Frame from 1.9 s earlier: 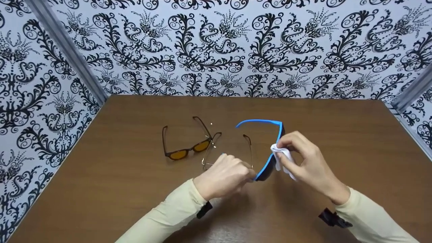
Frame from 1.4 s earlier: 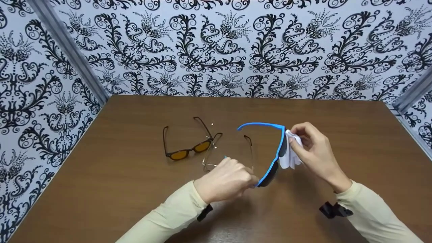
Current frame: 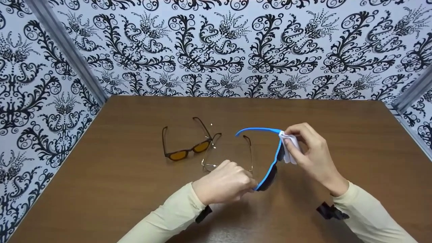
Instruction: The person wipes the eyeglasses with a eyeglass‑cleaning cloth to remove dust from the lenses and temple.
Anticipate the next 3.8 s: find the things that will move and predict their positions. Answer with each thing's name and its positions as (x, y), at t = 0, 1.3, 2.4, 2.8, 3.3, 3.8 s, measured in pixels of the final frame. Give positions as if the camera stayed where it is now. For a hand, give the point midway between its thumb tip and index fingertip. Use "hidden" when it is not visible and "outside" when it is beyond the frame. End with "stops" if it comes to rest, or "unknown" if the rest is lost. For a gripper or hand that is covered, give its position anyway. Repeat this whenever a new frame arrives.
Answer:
blue-framed sunglasses: (275, 161) (277, 161) (285, 142) (280, 139) (275, 138) (269, 141)
white cleaning cloth: (290, 147) (287, 166) (281, 182) (278, 176) (272, 170) (269, 154)
left hand: (249, 191) (250, 191) (263, 176) (255, 167) (249, 164) (252, 166)
right hand: (286, 140) (286, 159) (288, 168) (283, 166) (276, 164) (274, 156)

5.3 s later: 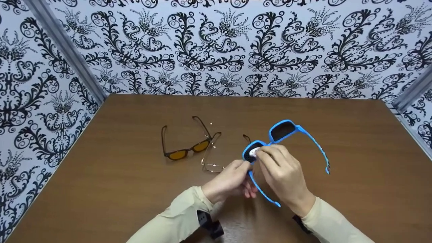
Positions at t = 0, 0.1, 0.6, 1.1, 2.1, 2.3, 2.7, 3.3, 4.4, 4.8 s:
blue-framed sunglasses: (269, 144) (269, 143) (272, 147) (270, 148) (280, 159) (280, 160) (276, 159) stops
white cleaning cloth: (255, 153) (256, 149) (251, 159) (254, 155) (254, 167) (261, 169) (282, 155) (280, 151) (280, 151) (279, 145)
left hand: (255, 174) (256, 175) (261, 177) (263, 181) (264, 184) (261, 185) (259, 184) (259, 189) stops
right hand: (259, 155) (259, 152) (254, 161) (259, 156) (261, 171) (266, 171) (285, 158) (283, 159) (285, 155) (285, 151)

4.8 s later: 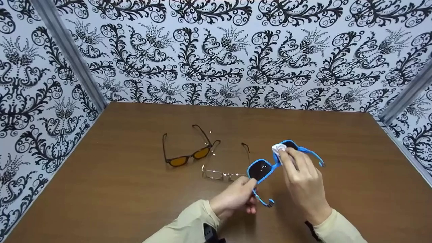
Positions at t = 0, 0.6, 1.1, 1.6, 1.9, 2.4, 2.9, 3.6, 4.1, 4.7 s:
blue-framed sunglasses: (275, 165) (266, 163) (266, 164) (264, 161) (267, 164) (255, 153) (243, 146) (248, 150) (256, 161) (251, 149)
white cleaning cloth: (279, 150) (272, 155) (277, 149) (274, 165) (273, 164) (276, 170) (301, 176) (292, 175) (290, 168) (290, 173)
left hand: (258, 192) (251, 188) (254, 192) (254, 188) (254, 188) (245, 179) (232, 173) (233, 174) (238, 184) (235, 171)
right hand: (284, 155) (278, 159) (283, 154) (279, 165) (277, 164) (283, 170) (303, 166) (296, 165) (290, 158) (293, 165)

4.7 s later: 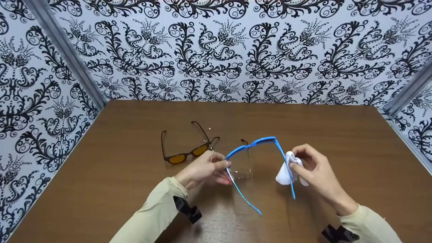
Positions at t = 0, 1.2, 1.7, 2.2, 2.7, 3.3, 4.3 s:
blue-framed sunglasses: (249, 146) (239, 139) (247, 149) (251, 155) (249, 153) (243, 143) (254, 142)
white cleaning cloth: (289, 170) (279, 179) (281, 175) (278, 165) (279, 175) (274, 182) (252, 187)
left hand: (233, 169) (225, 164) (229, 171) (233, 178) (230, 175) (226, 165) (239, 164)
right hand: (292, 162) (280, 171) (280, 166) (281, 157) (280, 167) (277, 176) (250, 182)

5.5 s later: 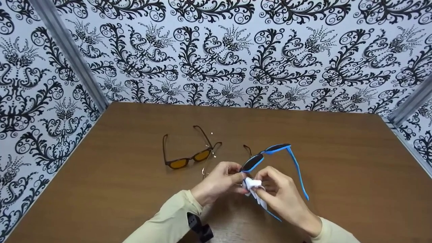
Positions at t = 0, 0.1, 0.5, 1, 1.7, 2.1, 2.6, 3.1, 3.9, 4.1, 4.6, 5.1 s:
blue-framed sunglasses: (263, 152) (264, 154) (262, 151) (257, 150) (251, 145) (249, 141) (248, 145) (252, 144) (246, 137) (246, 134) (263, 126) (292, 141)
white cleaning cloth: (255, 190) (255, 191) (258, 195) (266, 208) (282, 199) (270, 208) (258, 201) (244, 185) (271, 198) (281, 198) (302, 176) (313, 163)
left hand: (250, 179) (250, 180) (248, 179) (244, 174) (240, 169) (240, 168) (242, 170) (247, 170) (241, 163) (240, 160) (251, 150) (270, 154)
right hand: (255, 187) (256, 190) (264, 200) (274, 209) (291, 196) (276, 204) (259, 193) (248, 181) (276, 196) (289, 195) (310, 173) (320, 158)

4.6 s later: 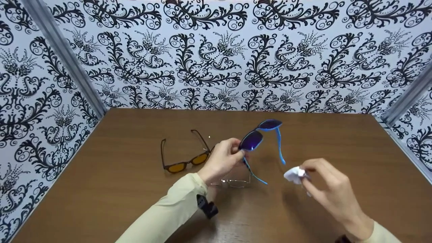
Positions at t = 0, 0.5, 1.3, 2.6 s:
blue-framed sunglasses: (259, 129) (287, 142) (295, 183) (297, 185)
white cleaning cloth: (296, 176) (307, 163) (304, 170) hidden
left hand: (247, 153) (266, 155) (271, 180) unknown
right hand: (304, 174) (314, 158) (311, 165) unknown

